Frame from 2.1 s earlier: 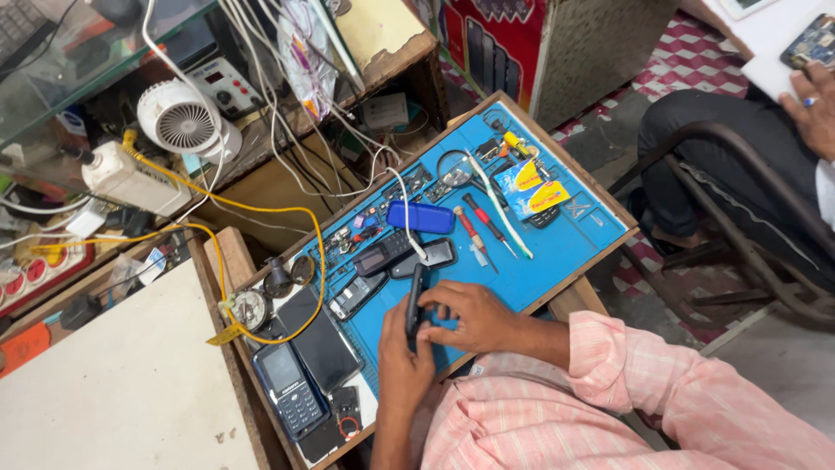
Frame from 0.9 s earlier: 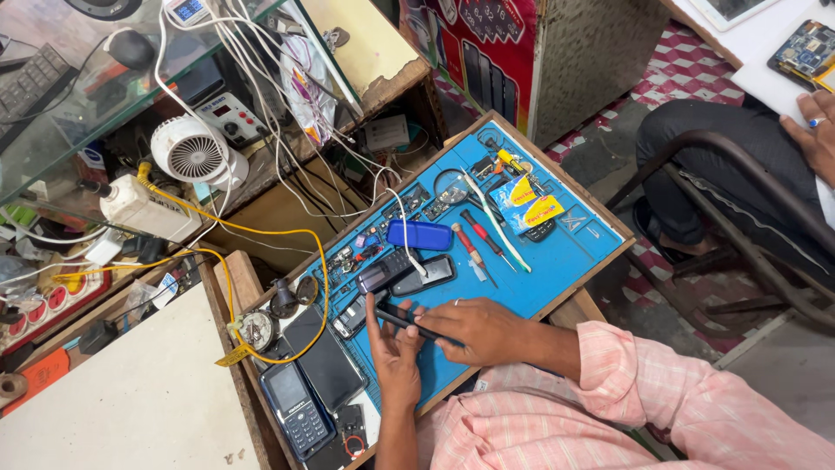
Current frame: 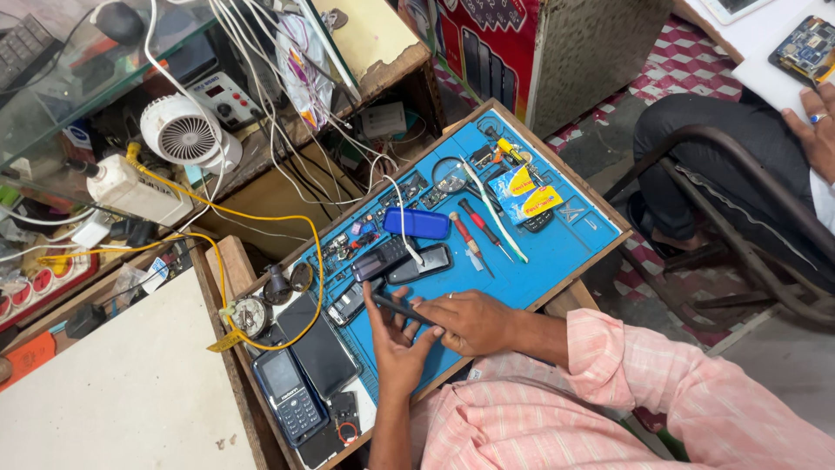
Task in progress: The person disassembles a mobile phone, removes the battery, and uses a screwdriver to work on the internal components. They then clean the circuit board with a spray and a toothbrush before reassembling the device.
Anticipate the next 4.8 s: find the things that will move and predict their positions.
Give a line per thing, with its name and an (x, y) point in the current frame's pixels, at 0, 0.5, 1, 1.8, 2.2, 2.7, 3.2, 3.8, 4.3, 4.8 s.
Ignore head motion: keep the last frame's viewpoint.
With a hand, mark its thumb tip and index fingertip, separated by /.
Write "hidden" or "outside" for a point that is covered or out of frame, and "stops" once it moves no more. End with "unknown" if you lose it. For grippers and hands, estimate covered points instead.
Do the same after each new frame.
phone front cover with keypad: (406, 307) (399, 306) (397, 305) (400, 307) (402, 304) (420, 304) (420, 282) (445, 274) (443, 282) (443, 282)
left hand: (439, 331)/(367, 285) (434, 325)/(370, 282) (429, 327)/(380, 283) (434, 329)/(384, 283) (435, 331)/(384, 280) (448, 319)/(388, 280) (443, 328)/(381, 281) (407, 328)/(368, 283) (407, 321)/(372, 286) (401, 318)/(394, 303)
right hand: (442, 334)/(418, 306) (441, 334)/(417, 307) (443, 331)/(414, 311) (444, 335)/(417, 310) (441, 324)/(417, 308) (438, 319)/(405, 286) (440, 294)/(405, 261) (453, 271)/(429, 257) (426, 312)/(413, 273) (423, 318)/(417, 298)

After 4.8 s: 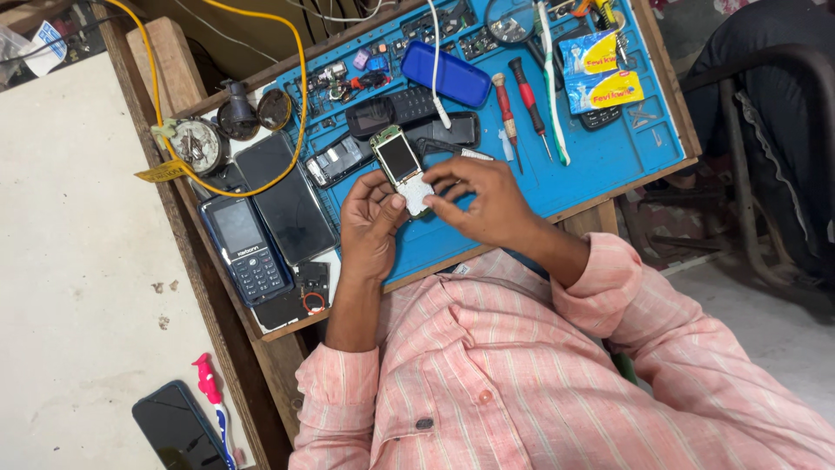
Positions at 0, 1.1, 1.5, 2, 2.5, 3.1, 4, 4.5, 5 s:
green phone circuit board with screen: (403, 172) (405, 182) (404, 182) (394, 185) (381, 188) (377, 193) (393, 199) (398, 201) (402, 208)
small metal tweezers: (645, 119) (645, 119) (645, 119) hidden hidden hidden hidden hidden (671, 111)
left hand: (400, 195)/(392, 173) (417, 206)/(404, 193) (412, 206)/(398, 190) (387, 198)/(384, 181) (364, 194)/(369, 168) (348, 188)/(369, 161) (368, 188)/(386, 159) (373, 184)/(400, 167) (378, 192)/(403, 174)
right hand: (429, 201)/(427, 175) (437, 214)/(421, 171) (431, 232)/(417, 173) (417, 246)/(415, 182) (575, 109)/(574, 92) (677, 110)/(677, 95) (645, 110)/(649, 102) (651, 115)/(661, 106) (649, 112)/(667, 80)

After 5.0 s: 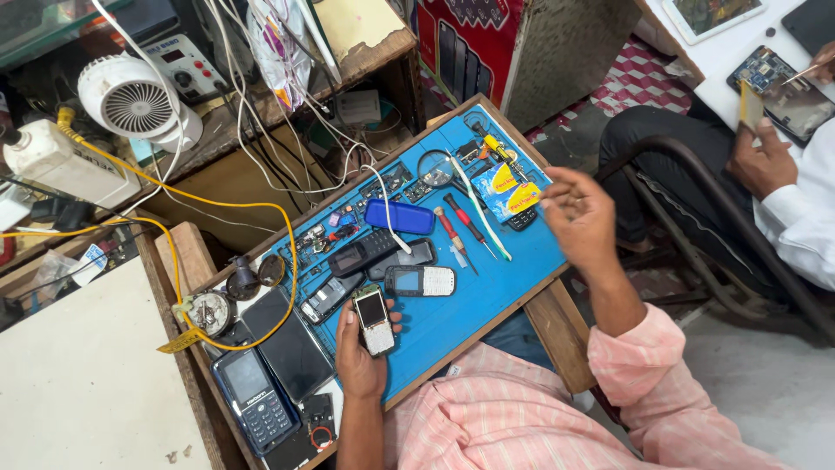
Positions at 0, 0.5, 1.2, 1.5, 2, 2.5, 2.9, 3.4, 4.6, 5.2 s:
green phone circuit board with screen: (373, 321) (380, 318) (381, 304) stops
small metal tweezers: (553, 200) (401, 256) (392, 271) (394, 271) (389, 275) (389, 279) (393, 288) (389, 291) (453, 243) (453, 243)
left hand: (350, 312)/(369, 292) (394, 315)/(376, 282) (404, 306)/(373, 269) (402, 310)/(373, 268) (406, 315)/(372, 270) (408, 320)/(377, 275) (414, 332)/(388, 277) (409, 321)/(380, 276) (389, 313)/(360, 294) (364, 309)/(359, 289)
right hand: (541, 203)/(543, 180) (404, 254)/(402, 249) (401, 269)/(399, 262) (401, 270)/(401, 261) (397, 278)/(400, 272) (396, 276)/(400, 270) (400, 282)/(402, 274) (399, 289)/(400, 282) (407, 343)/(381, 294) (411, 325)/(390, 291)

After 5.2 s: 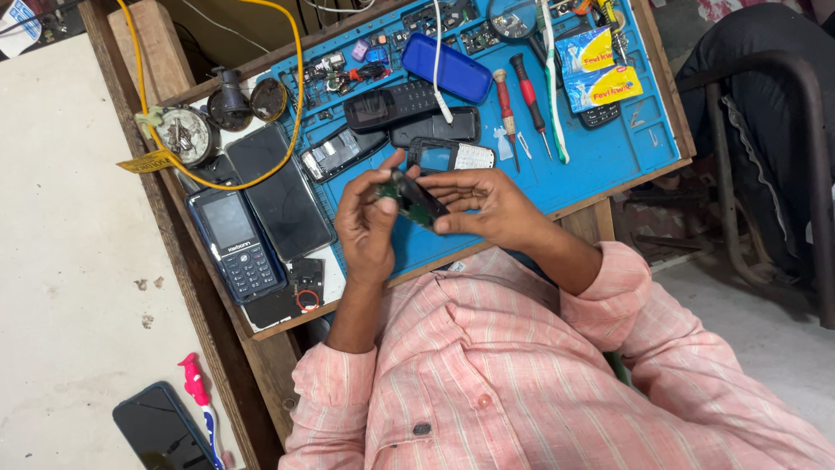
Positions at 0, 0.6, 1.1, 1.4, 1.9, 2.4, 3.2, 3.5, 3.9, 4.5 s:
green phone circuit board with screen: (407, 202) (369, 216) stops
black phone rear housing: (424, 198) (466, 154) (446, 158) stops
left hand: (390, 198)/(387, 171) (326, 188)/(353, 148) (324, 194)/(359, 157) (325, 197)/(358, 161) (326, 197)/(361, 162) (330, 197)/(363, 177) (334, 202)/(367, 181) (333, 201)/(366, 173) (329, 200)/(365, 173) (326, 195)/(353, 171)
right hand: (437, 230)/(419, 182) (466, 185)/(478, 138) (460, 181)/(462, 140) stops

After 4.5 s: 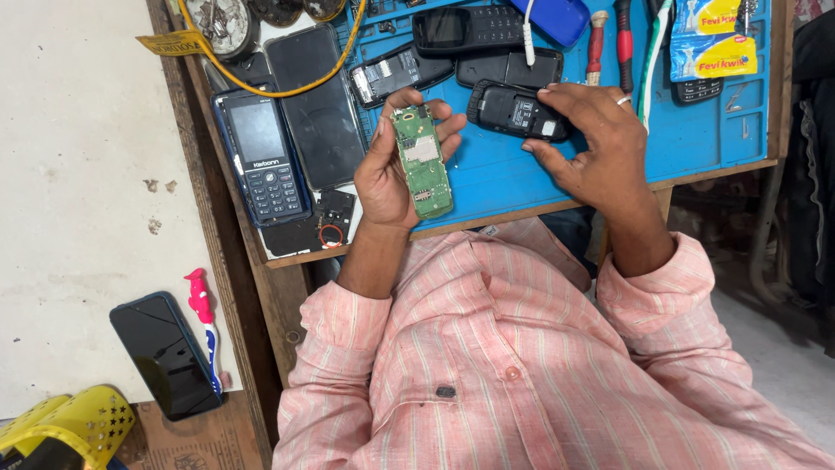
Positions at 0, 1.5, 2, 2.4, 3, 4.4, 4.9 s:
green phone circuit board with screen: (421, 162) (446, 181) (508, 172) (511, 193) (504, 188) (442, 181) (449, 175)
black phone rear housing: (518, 112) (526, 115) (511, 131) stops
left hand: (379, 119)/(415, 98) (414, 150)/(435, 115) (534, 193)/(514, 135) (530, 197)/(513, 175) (527, 201)/(501, 165) (408, 148)/(462, 129) (424, 140)/(475, 141)
right hand: (525, 144)/(546, 94) (530, 149)/(558, 96) (504, 189)/(516, 164) (510, 189)/(511, 170) (511, 195)/(512, 172) unknown

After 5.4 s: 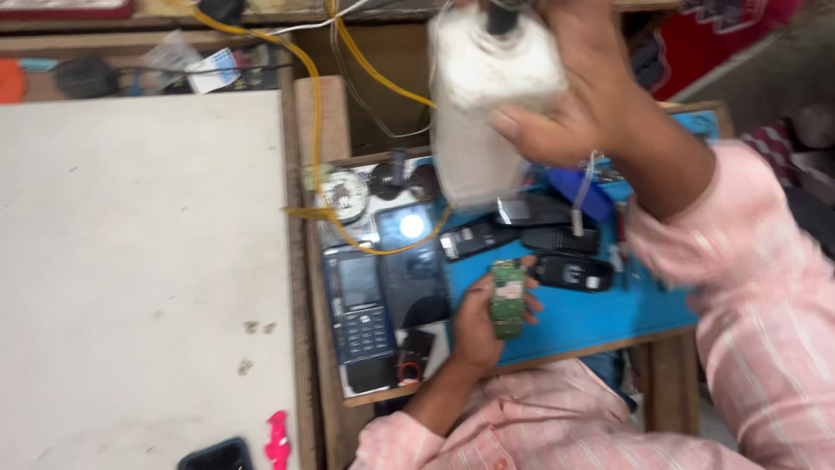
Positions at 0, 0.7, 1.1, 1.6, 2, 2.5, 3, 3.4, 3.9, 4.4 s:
green phone circuit board with screen: (508, 298) (524, 296) (530, 295) (574, 298) (580, 303) (573, 301) (566, 286) (549, 308) (552, 312) (543, 309)
white spray bottle with black nozzle: (489, 104) (621, 381) (660, 387) (626, 350) (626, 351) (623, 349) (650, 340) (654, 306) (625, 306) (660, 299)
left hand: (488, 282)/(526, 261) (529, 292)/(528, 251) (536, 299)/(531, 251) (575, 316)/(590, 269) (578, 323)/(602, 274) (569, 325)/(595, 280) (569, 294)/(578, 264) (555, 280)/(583, 268) (567, 284)/(596, 274) (554, 286)/(582, 272)
right hand: (491, 113)/outside (644, 376)/(594, 277) (687, 421)/(658, 312) (601, 383)/(626, 306) (598, 385)/(627, 308) (597, 376)/(619, 309) (618, 367)/(644, 297) (622, 335)/(625, 272) (606, 335)/(587, 278) (633, 327)/(647, 269)

